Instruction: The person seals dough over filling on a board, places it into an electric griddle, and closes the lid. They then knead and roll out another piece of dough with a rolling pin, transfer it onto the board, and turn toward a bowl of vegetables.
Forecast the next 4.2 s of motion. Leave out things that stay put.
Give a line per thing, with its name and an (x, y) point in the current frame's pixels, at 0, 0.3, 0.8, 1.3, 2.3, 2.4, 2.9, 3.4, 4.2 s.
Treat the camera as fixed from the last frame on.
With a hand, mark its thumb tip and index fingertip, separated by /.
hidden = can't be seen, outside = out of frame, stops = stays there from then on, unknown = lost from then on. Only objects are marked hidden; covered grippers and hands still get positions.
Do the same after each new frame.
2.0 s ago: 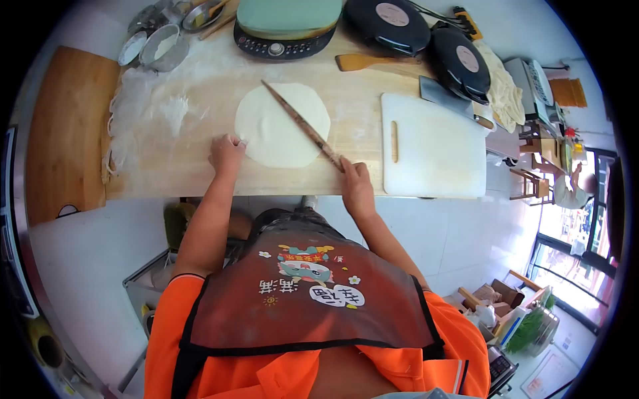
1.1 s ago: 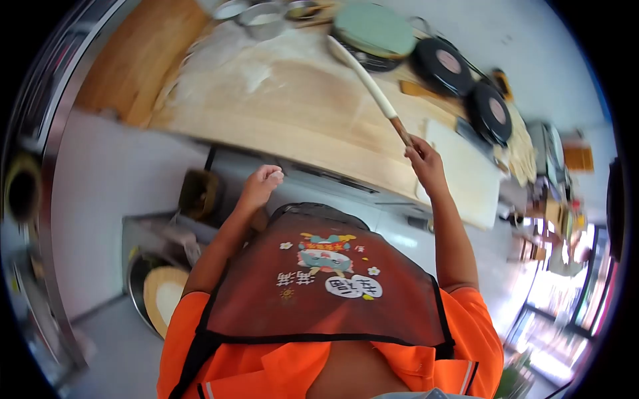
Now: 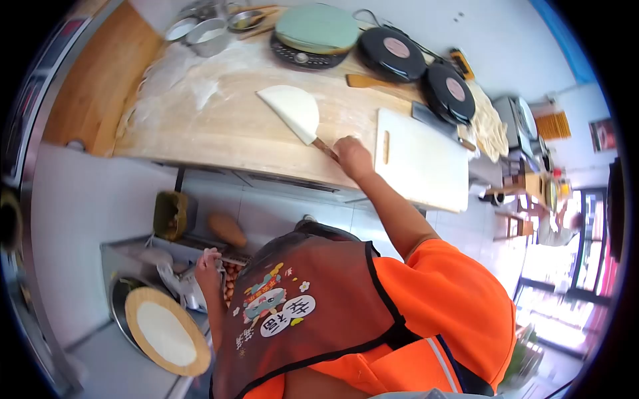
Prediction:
wooden spatula: (377, 83) (377, 83) (346, 90) (345, 101) (336, 33) (333, 31) (329, 29) (330, 35) (335, 24)
green griddle lid: (316, 28) (316, 28) (316, 28) (317, 15) outside stops
left hand: (207, 252)/(214, 254) (220, 163)/(221, 162) (265, 51)/(270, 35) (284, 30)/(291, 26) outside outside (302, 38)/(299, 37) (311, 34)/(317, 22) outside
right hand: (338, 150)/(337, 149) (380, 107)/(378, 92) (356, 92)/(356, 90) (372, 98)/(372, 94) (323, 50)/(336, 51) (320, 48)/(333, 48) (315, 48)/(331, 44) (322, 63)/(334, 55) (340, 59)/(344, 45)

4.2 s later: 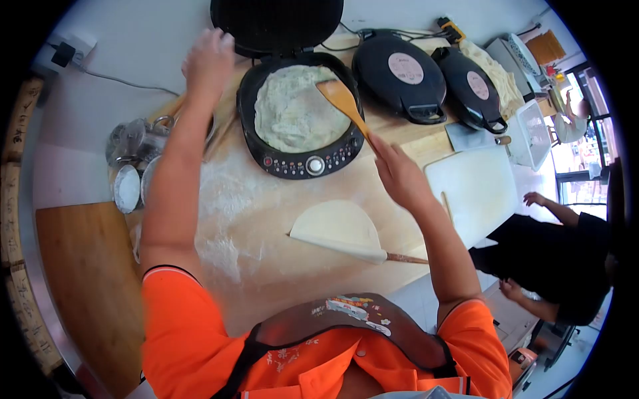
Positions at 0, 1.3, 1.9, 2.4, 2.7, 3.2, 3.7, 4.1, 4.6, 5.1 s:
wooden spatula: (353, 114) (417, 200) (424, 290) hidden hidden hidden hidden hidden hidden hidden
green griddle lid: (277, 20) (297, 101) (297, 101) (297, 101) (297, 101) hidden hidden hidden hidden hidden
left hand: (229, 40)/(219, 31) (269, 164)/(269, 136) (355, 376)/(350, 368) outside outside (440, 397)/(434, 396) (443, 389)/(437, 386) (433, 392)/(428, 390) (428, 393)/(423, 389) (424, 392)/(419, 388)
right hand: (380, 162)/(374, 133) (428, 229)/(428, 211) (355, 322)/(341, 327) outside outside outside outside outside outside outside

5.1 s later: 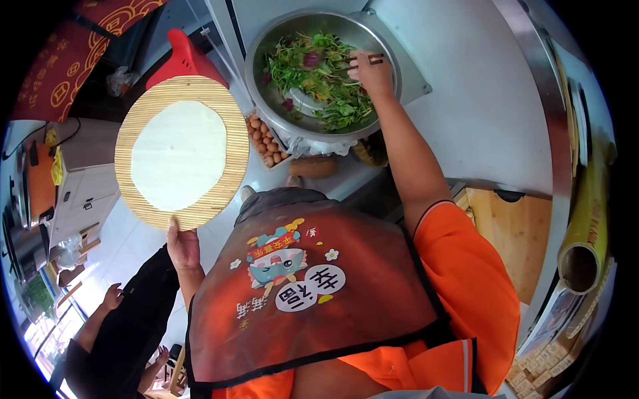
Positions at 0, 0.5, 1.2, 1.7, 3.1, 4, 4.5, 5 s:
round bamboo board: (182, 154) (181, 145) (186, 137) (170, 147) (179, 165) (171, 175) (149, 196) (146, 280)
round dough sheet: (179, 156) (179, 148) (183, 141) (172, 150) (180, 164) (172, 176) (140, 178) (156, 279)
brown chopsticks: (359, 62) (356, 69) (349, 74) hidden (350, 72) (309, 118) hidden hidden
left hand: (170, 222)/(172, 206) (169, 218)/(171, 202) (170, 216)/(171, 200) (172, 212)/(175, 195) (184, 209)/(185, 188) (181, 216)/(182, 196) (175, 238)/(171, 220) (174, 286)/(165, 268)
right hand: (363, 52)/(356, 56) (369, 65)/(361, 61) (346, 64)/(339, 66) (340, 68)/(333, 63) (340, 59)/(335, 56) (308, 110)/(304, 109) outside outside

